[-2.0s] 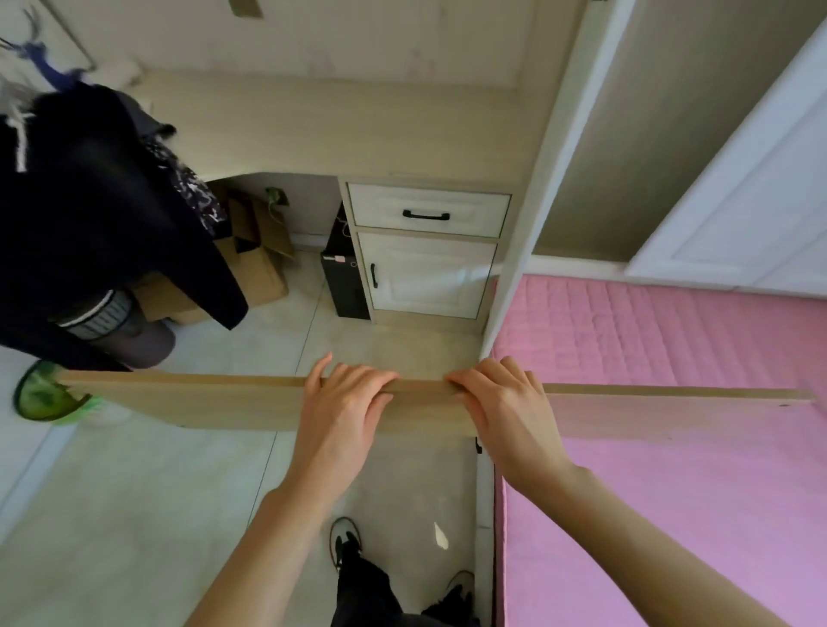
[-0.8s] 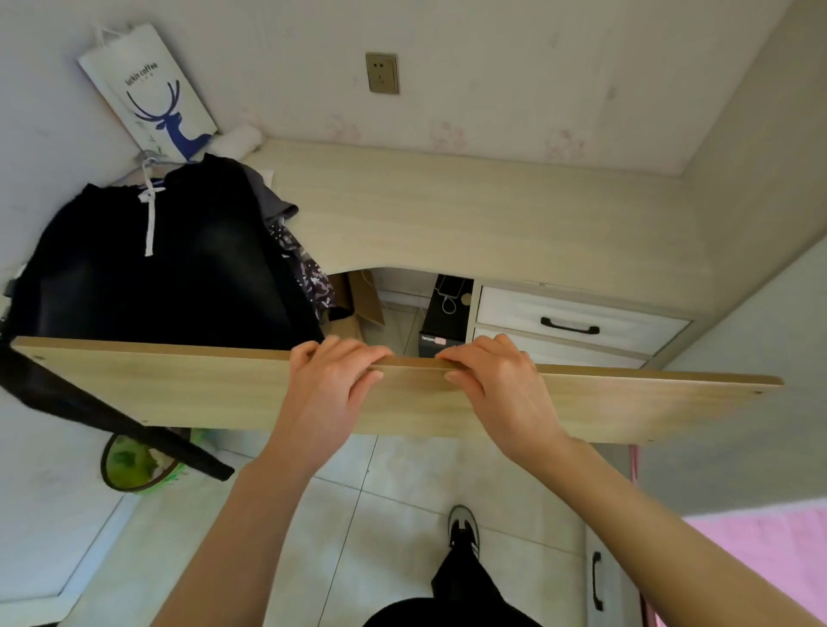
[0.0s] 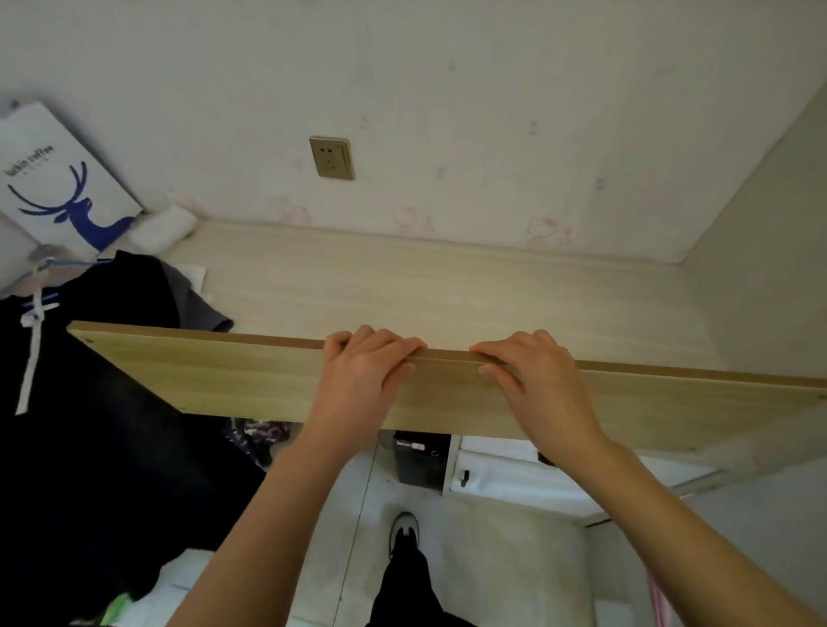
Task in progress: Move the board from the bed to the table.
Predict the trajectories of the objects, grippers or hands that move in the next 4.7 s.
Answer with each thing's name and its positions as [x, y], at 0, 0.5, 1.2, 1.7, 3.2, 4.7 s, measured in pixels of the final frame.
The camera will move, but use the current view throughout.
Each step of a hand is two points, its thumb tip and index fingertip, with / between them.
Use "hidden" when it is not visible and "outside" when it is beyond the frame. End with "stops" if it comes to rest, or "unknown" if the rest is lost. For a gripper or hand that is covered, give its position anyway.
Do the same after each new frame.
long wooden board: [446, 394] [430, 286] [437, 299] [431, 294] [422, 323] [417, 317]
left hand: [409, 360]/[420, 344] [410, 272]/[424, 263] [413, 283]/[428, 274] [405, 275]/[420, 266] [402, 351]/[394, 322] [371, 353]/[360, 329]
right hand: [481, 362]/[469, 347] [470, 281]/[460, 267] [469, 284]/[457, 274] [457, 277]/[447, 268] [436, 306]/[442, 284] [461, 356]/[478, 337]

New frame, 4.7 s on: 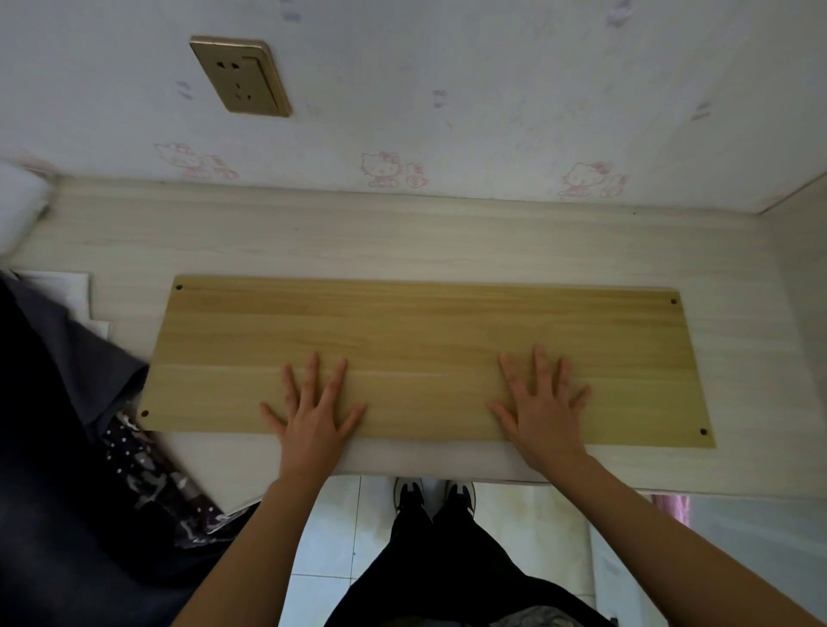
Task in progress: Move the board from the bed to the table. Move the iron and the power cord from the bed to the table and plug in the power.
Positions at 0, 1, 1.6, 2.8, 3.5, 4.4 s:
long wooden board: [426, 358] [426, 347] [410, 363] hidden hidden hidden
left hand: [364, 405]/[341, 362] [362, 389]/[333, 360] [432, 511]/[435, 478] outside outside outside
right hand: [489, 398]/[506, 357] [497, 392]/[519, 347] [527, 545]/[548, 508] outside outside outside

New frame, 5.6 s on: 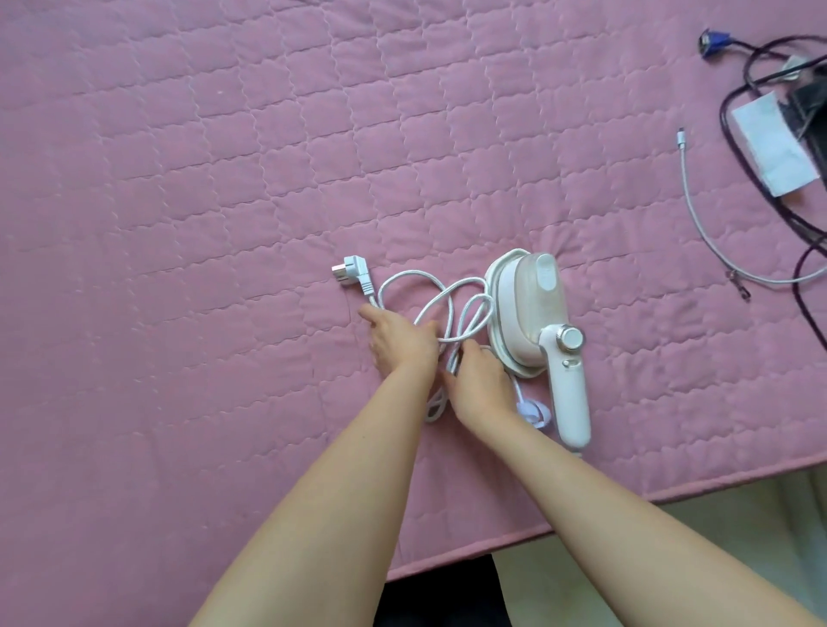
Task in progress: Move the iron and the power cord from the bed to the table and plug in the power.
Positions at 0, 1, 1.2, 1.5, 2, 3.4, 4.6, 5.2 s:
small white handheld iron: [548, 330] [548, 330] [548, 330] [548, 330] [540, 326] [509, 448] hidden hidden
white power cord with plug: [437, 323] [422, 379] [428, 371] [441, 375] [476, 342] outside hidden hidden
white iron rest plate: [499, 317] [499, 317] [499, 317] [499, 317] [499, 317] [332, 473] hidden hidden
left hand: [430, 325]/[386, 318] [426, 379]/[401, 382] [471, 382]/[431, 382] [459, 382]/[444, 374] [506, 338]/[477, 339] outside/[285, 625] unknown
right hand: [447, 368]/[462, 356] [441, 423]/[438, 396] [456, 427]/[447, 405] [496, 429]/[485, 397] [539, 380]/[581, 350] outside/[687, 618] unknown

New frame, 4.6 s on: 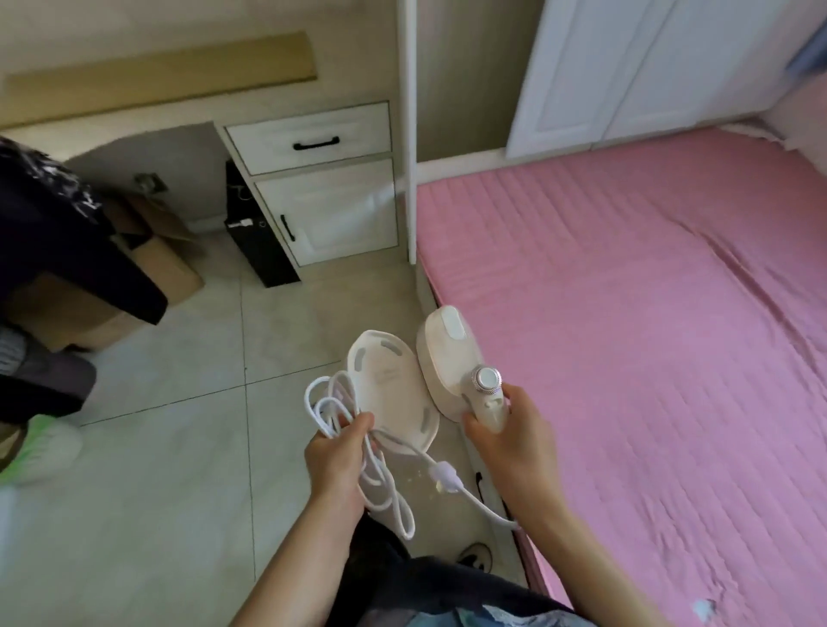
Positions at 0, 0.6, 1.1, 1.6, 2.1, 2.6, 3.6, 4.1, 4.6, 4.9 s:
small white handheld iron: [463, 368] [258, 272] [225, 162] [215, 65] [199, 13] [215, 2] [275, 5] [261, 10] [248, 27] [250, 29]
white power cord with plug: [355, 440] [161, 360] [141, 237] [139, 116] [131, 51] [167, 53] [233, 56] [219, 53] [183, 39] [178, 31]
white iron rest plate: [392, 390] [191, 311] [163, 197] [159, 88] [155, 32] [188, 43] [256, 48] [245, 52] stops
left hand: [373, 419]/[368, 429] [177, 334]/[172, 344] [153, 219]/[148, 222] [148, 106]/[139, 103] [140, 43]/[137, 43] [171, 45]/[171, 48] [242, 52]/[240, 53] [227, 49]/[226, 54] [196, 34]/[194, 41] [189, 29]/[189, 32]
right hand: [474, 415]/[484, 394] [258, 305]/[280, 294] [224, 184]/[245, 174] [219, 80]/[233, 72] [195, 25]/[214, 23] [204, 13]/[224, 12] [266, 11]/[284, 13] [253, 17]/[269, 18] [243, 32]/[261, 31] [244, 34]/[262, 33]

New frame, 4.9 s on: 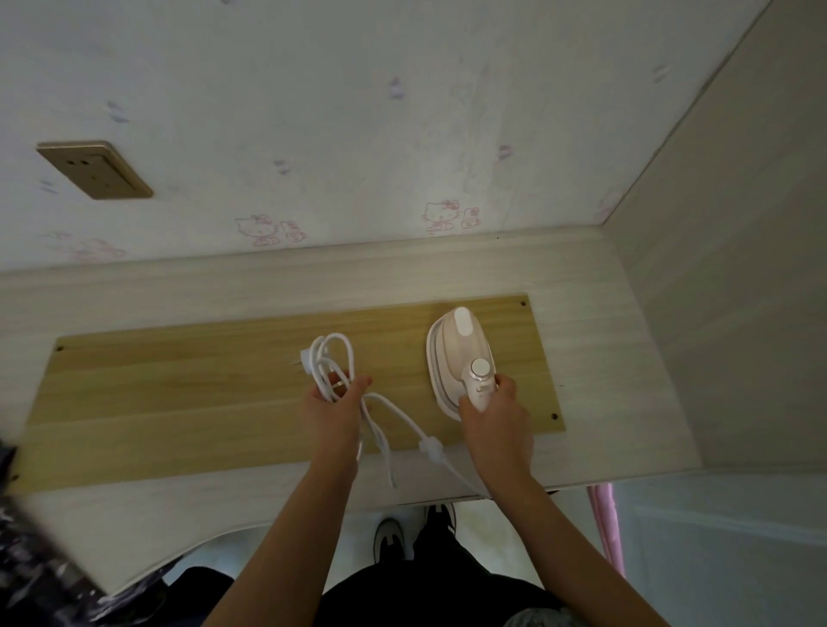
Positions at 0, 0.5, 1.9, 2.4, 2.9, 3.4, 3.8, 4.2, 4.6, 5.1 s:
white power cord with plug: [346, 385] [342, 389] [248, 373] [230, 351] [166, 363] [178, 374] [160, 392] [173, 384] [179, 372] [197, 338]
left hand: [367, 380]/[364, 382] [356, 372]/[362, 382] [160, 354]/[171, 346] [84, 336]/[100, 321] outside outside/[1, 309] [2, 320]/[59, 339] [19, 304]/[28, 296] [60, 237]/[60, 232] [96, 226]/[85, 214]
right hand: [464, 394]/[490, 379] [414, 379]/[409, 346] [246, 391]/[247, 384] [231, 372]/[205, 387] [306, 328]/[311, 332] [321, 343]/[323, 349] [111, 283]/[108, 274] [82, 281]/[80, 258] [67, 223]/[90, 210] [87, 204]/[88, 187]

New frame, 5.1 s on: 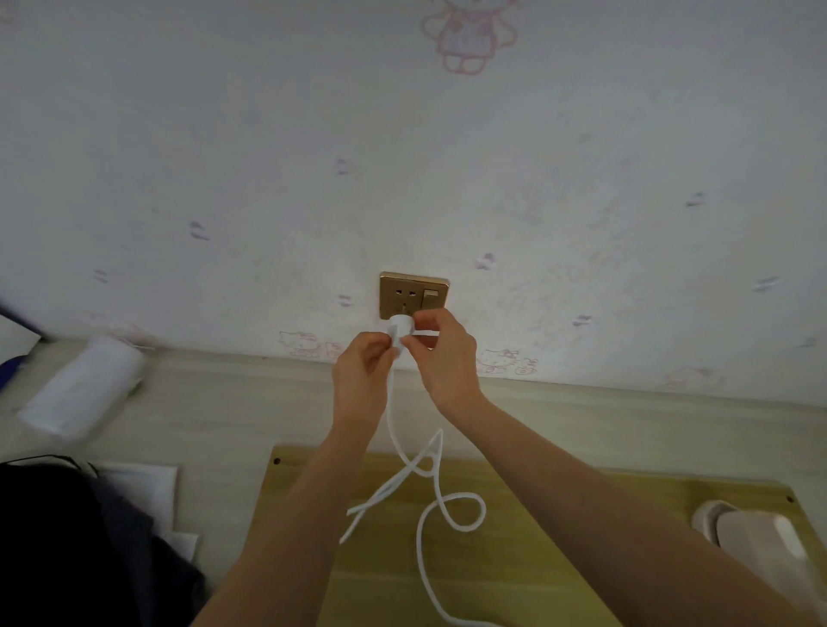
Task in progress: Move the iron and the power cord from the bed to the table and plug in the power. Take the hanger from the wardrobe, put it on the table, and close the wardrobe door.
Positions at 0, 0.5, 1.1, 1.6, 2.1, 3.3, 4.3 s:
left hand: [394, 351]/[396, 342] [403, 342]/[403, 333] [394, 329]/[402, 327] [388, 337]/[388, 334] [439, 494]/[431, 475] outside unknown
right hand: [408, 334]/[412, 317] [412, 326]/[416, 312] [414, 321]/[415, 312] [421, 328]/[434, 318] [529, 505]/[527, 467] outside unknown

